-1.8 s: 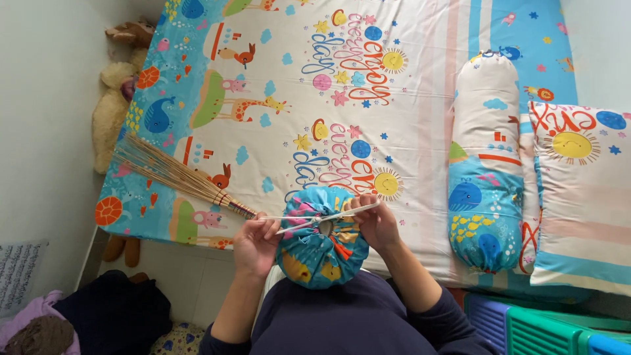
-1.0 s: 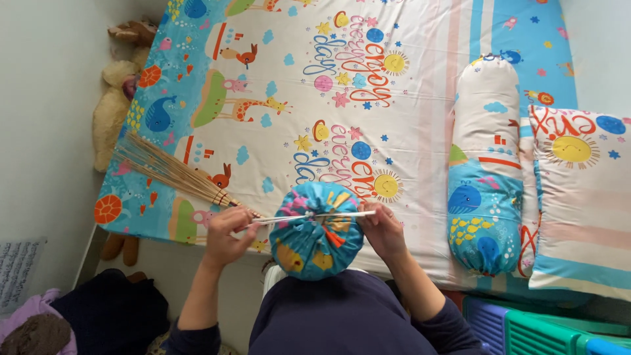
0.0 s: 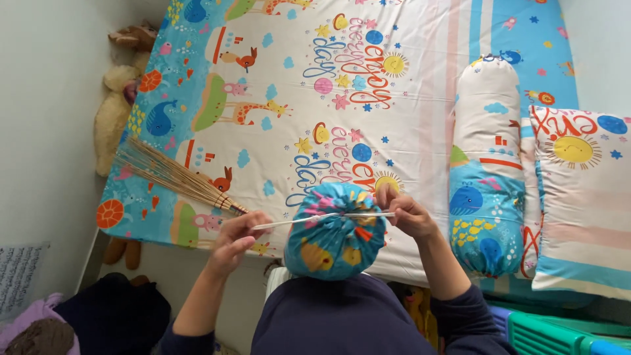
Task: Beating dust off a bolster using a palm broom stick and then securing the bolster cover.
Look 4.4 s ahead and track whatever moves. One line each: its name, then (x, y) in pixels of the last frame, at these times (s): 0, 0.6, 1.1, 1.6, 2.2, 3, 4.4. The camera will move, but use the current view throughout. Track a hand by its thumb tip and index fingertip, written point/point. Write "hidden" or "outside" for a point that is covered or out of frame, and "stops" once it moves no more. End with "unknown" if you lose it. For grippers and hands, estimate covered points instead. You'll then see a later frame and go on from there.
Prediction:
left hand: (258, 241)/(257, 237) (252, 208)/(260, 218) (289, 229)/(275, 236) (296, 228)/(289, 224) (297, 219)/(298, 232) (331, 231)/(316, 181) (308, 229)/(316, 218)
right hand: (395, 212)/(394, 226) (386, 197)/(378, 210) (385, 211)/(390, 224) (380, 229)/(383, 224) (378, 224)/(379, 229) (354, 233)/(352, 216) (348, 239)/(345, 230)

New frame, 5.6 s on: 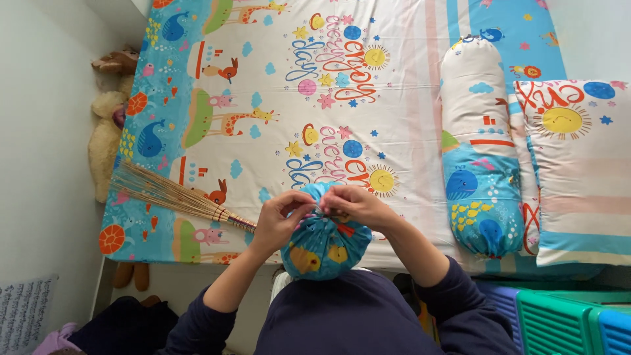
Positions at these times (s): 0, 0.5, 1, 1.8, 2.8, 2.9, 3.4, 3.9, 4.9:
bolster in blue and white cartoon cover: (325, 235) (328, 232) (326, 234) (322, 231) (324, 228) (325, 228) (324, 229) (329, 227) (337, 225)
left hand: (310, 208)/(313, 204) (314, 206)/(310, 198) (313, 208)/(307, 206) (315, 198)/(301, 203) (325, 206)/(320, 187) (326, 207)/(318, 183) (323, 201)/(325, 196) (336, 201)/(337, 197) (344, 199)/(342, 201)
right hand: (328, 197)/(325, 208) (328, 202)/(326, 206) (326, 198)/(325, 204) (323, 200)/(320, 195) (331, 198)/(325, 192) (330, 197)/(325, 191) (335, 197)/(328, 196) (343, 196)/(334, 191) (354, 191)/(348, 191)

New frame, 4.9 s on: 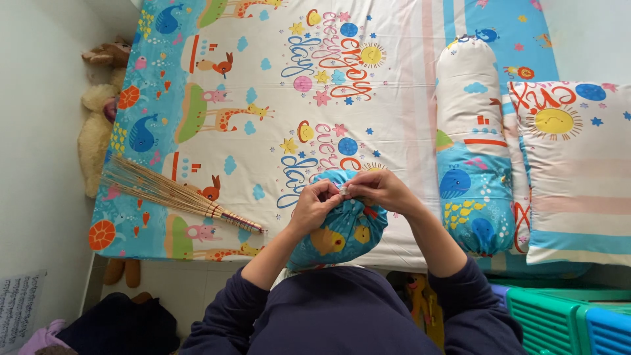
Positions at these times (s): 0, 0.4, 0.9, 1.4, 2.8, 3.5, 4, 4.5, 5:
left hand: (342, 196)/(340, 198) (343, 196)/(342, 198) (342, 193)/(339, 196) (339, 189)/(343, 194) (322, 186)/(324, 192) (320, 210)/(319, 194) (329, 214)/(323, 203) (336, 230)/(326, 216) (333, 221)/(328, 214)
right hand: (352, 189)/(346, 188) (347, 196)/(346, 195) (348, 195)/(351, 191) (348, 204)/(347, 200) (354, 200)/(356, 203) (355, 207)/(337, 194) (346, 200)/(335, 200) (346, 202)/(349, 212) (353, 214)/(348, 202)

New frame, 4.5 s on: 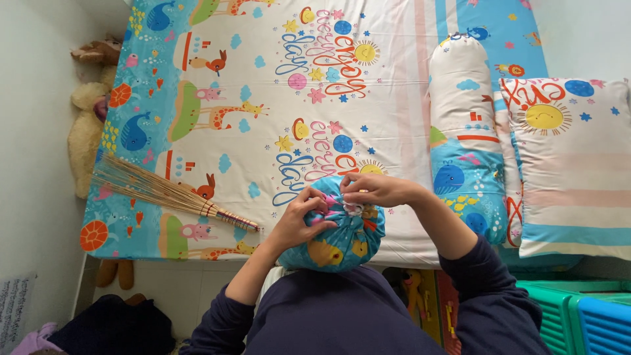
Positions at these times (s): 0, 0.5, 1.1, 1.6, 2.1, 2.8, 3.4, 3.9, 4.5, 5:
bolster in blue and white cartoon cover: (332, 227) (333, 223) (331, 223) (334, 223) (331, 222) (333, 223) (331, 225) (331, 224) (328, 221) (316, 253)
left hand: (335, 227)/(325, 214) (331, 219)/(327, 212) (330, 217)/(324, 212) (331, 219)/(325, 215) (327, 215)/(319, 212) (331, 219)/(322, 217) (330, 223)/(323, 202) (336, 222)/(327, 192) (359, 224)/(334, 186) (334, 225)/(318, 213)
right hand: (344, 200)/(347, 209) (351, 211)/(347, 199) (346, 203)/(348, 197) (351, 204)/(350, 202) (341, 201)/(340, 193) (347, 210)/(347, 201) (346, 211)/(348, 203) (340, 207)/(342, 201) (345, 208)/(342, 196) (350, 200)/(342, 221)

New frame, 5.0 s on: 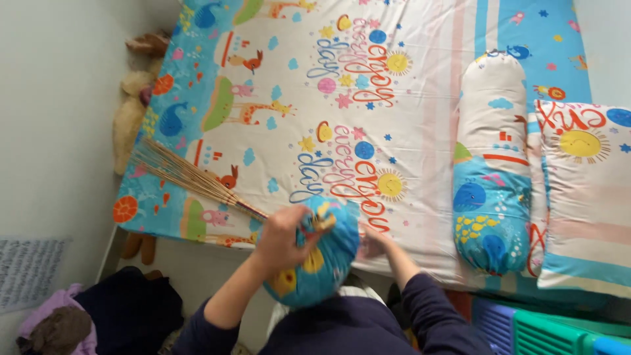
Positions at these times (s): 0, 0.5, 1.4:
bolster in blue and white cartoon cover: (314, 253) (293, 288) (292, 188)
left hand: (324, 228)/(310, 215) (283, 336)/(264, 304) (191, 354)/(134, 307)
right hand: (360, 207)/(350, 227) (314, 239)/(315, 246) (276, 300)/(262, 290)

